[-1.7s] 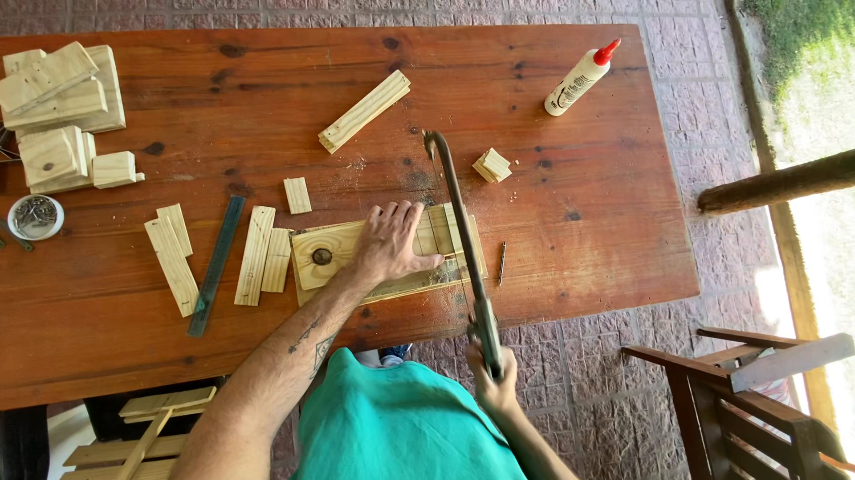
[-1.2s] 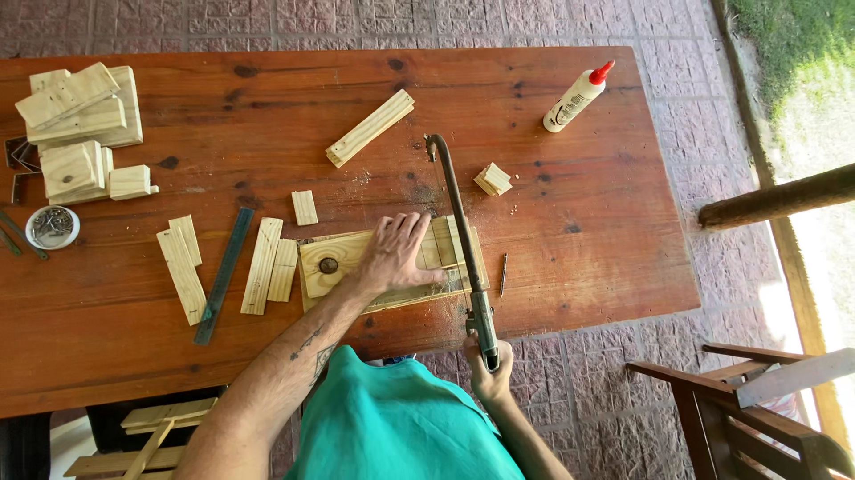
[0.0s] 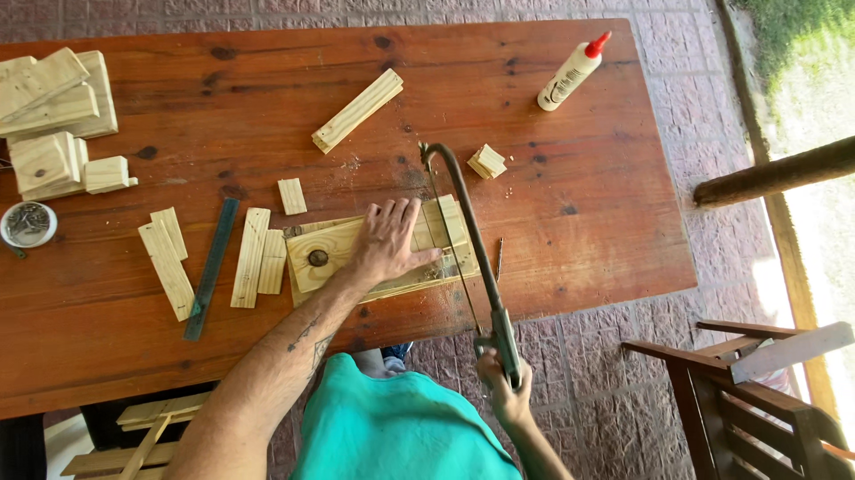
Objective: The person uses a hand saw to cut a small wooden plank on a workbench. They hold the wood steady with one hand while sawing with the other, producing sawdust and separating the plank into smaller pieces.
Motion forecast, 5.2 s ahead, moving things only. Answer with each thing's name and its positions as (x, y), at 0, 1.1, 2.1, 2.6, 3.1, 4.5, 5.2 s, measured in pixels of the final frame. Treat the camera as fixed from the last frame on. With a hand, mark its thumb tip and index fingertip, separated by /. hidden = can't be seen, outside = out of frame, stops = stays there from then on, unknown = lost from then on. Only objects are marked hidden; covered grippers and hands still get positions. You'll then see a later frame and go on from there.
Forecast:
hacksaw: (482, 264) (474, 255) (466, 225) (461, 208) (460, 206) (463, 201) (471, 225)
right hand: (487, 363)/(486, 371) (473, 354)/(474, 340) (466, 311)/(462, 323) (459, 290)/(466, 311) (458, 278)/(461, 309) (464, 272)/(459, 298) (471, 304)/(479, 334)

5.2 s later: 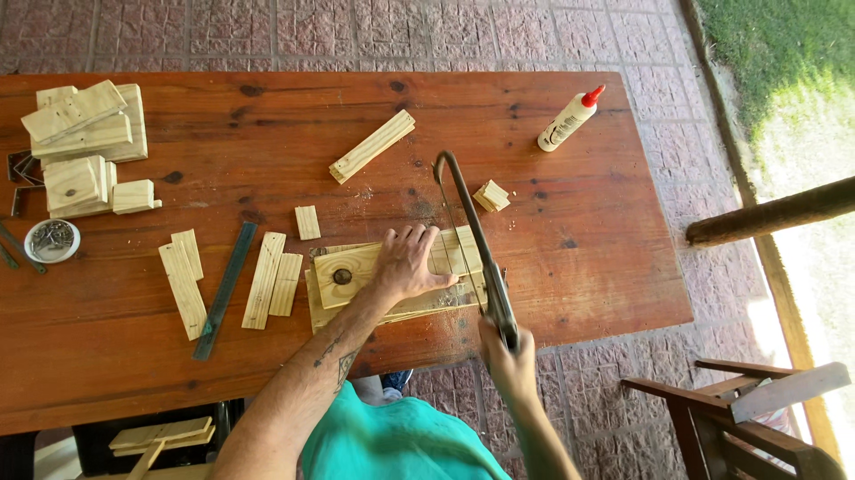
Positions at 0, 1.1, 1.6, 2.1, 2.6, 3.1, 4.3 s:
hacksaw: (482, 249) (479, 233) (494, 278) (491, 270) (489, 279) (475, 237) (499, 305)
right hand: (482, 324)/(489, 354) (476, 292)/(474, 326) (497, 359)/(505, 391) (493, 353)/(491, 375) (492, 366)/(495, 394) (478, 310)/(480, 345) (504, 397)/(505, 417)

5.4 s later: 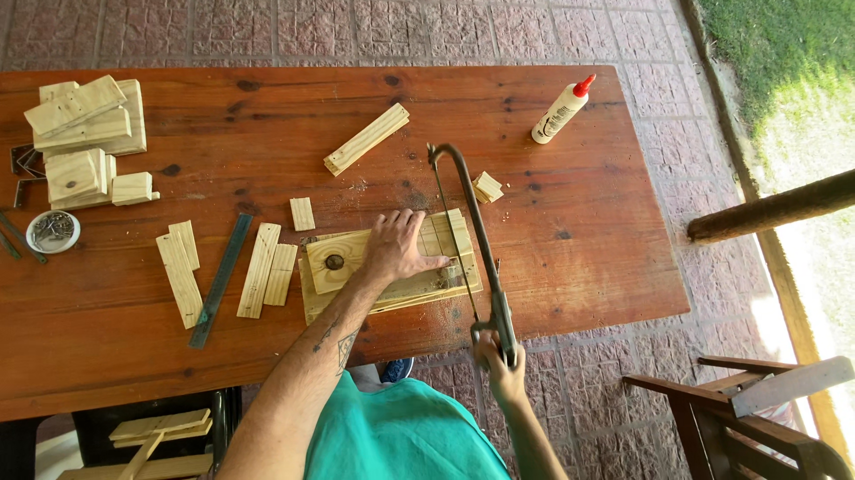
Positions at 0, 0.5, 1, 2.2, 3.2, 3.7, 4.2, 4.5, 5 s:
hacksaw: (482, 253) (473, 235) (480, 248) (481, 256) (478, 245) (474, 245) (473, 242) (485, 266) (488, 276)
right hand: (482, 343)/(482, 359) (472, 315)/(470, 344) (479, 332)/(474, 350) (479, 347)/(477, 354) (478, 334)/(470, 339) (475, 329)/(478, 350) (473, 329)/(471, 342) (481, 355)/(476, 359) (486, 367)/(488, 388)

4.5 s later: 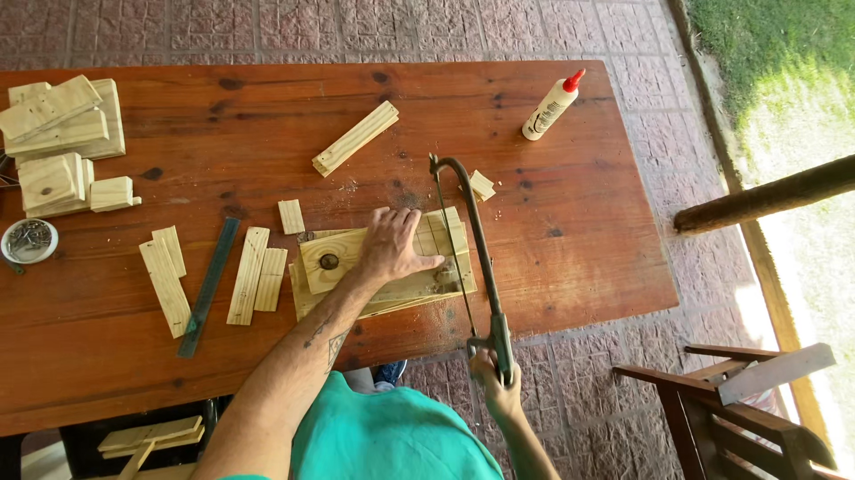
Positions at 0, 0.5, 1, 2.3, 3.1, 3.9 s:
hacksaw: (482, 267) (485, 277) (480, 280) (450, 188) (478, 236) (464, 207)
right hand: (480, 357)/(475, 361) (485, 368)/(488, 389) (484, 369)/(493, 396) (457, 252)/(458, 281) (487, 311)/(490, 337) (472, 264)/(474, 297)

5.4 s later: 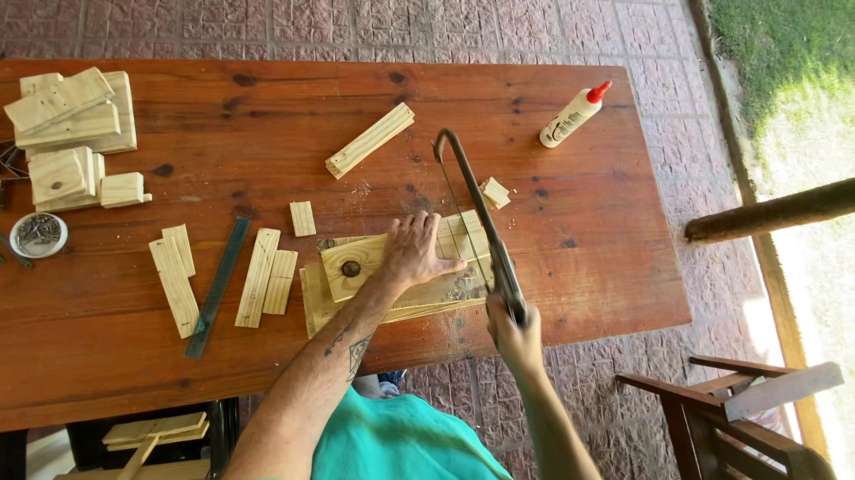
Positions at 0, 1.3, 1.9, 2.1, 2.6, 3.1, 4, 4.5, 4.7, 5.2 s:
hacksaw: (485, 227) (499, 243) (507, 240) (488, 207) (482, 207) (486, 211) (495, 239) (498, 244) (493, 227) (497, 242)
left hand: (466, 265)/(435, 221) (462, 263)/(436, 222) (460, 265)/(433, 221) (462, 264)/(435, 221) (470, 269)/(437, 221) (471, 272)/(439, 226) (471, 270)/(444, 224) (470, 273)/(443, 229) (468, 282)/(448, 235) (478, 277)/(450, 227)
right hand: (492, 300)/(494, 337) (507, 311)/(514, 357) (516, 303)/(522, 349) (491, 260)/(494, 296) (485, 267)/(485, 286) (488, 278)/(489, 297) (498, 309)/(502, 349) (497, 311)/(499, 354) (489, 295)/(492, 333) (494, 318)/(495, 341)

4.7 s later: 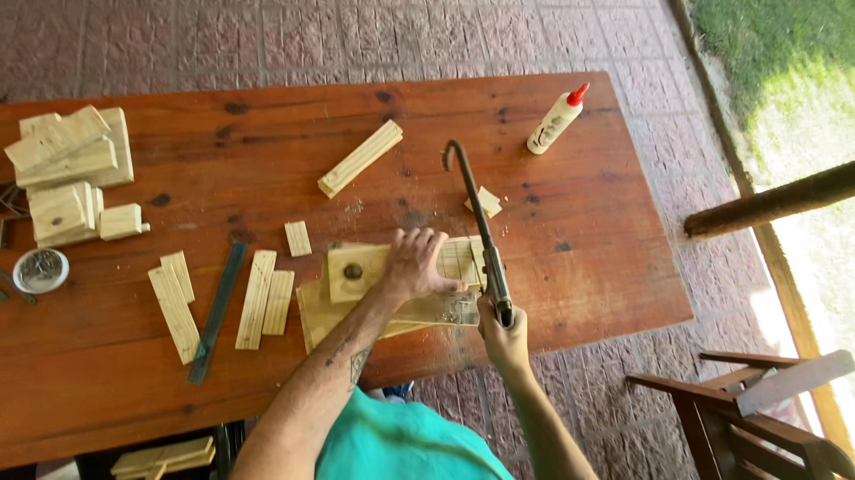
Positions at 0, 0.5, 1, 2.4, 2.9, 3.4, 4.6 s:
hacksaw: (482, 232) (488, 246) (556, 295) (529, 276) (527, 276) (520, 267) (520, 267)
pine plank with dark knot and pencil lines: (406, 269) (409, 266) (368, 272) (307, 300) (257, 327) (271, 371) (268, 395)
thin plywood sheet: (403, 300) (403, 300) (403, 300) (403, 300) (403, 300) (389, 283) (383, 312)
left hand: (462, 287)/(440, 241) (472, 282)/(442, 233) (432, 278)/(396, 228) (348, 261)/(331, 271) (348, 318)/(306, 311) (307, 306)/(318, 312) (278, 334)/(314, 341)
right hand: (483, 299)/(487, 337) (489, 322)/(491, 345) (540, 364)/(534, 385) (513, 361)/(515, 339) (511, 343)/(515, 335) (482, 264)/(479, 263) (485, 305)/(487, 308)

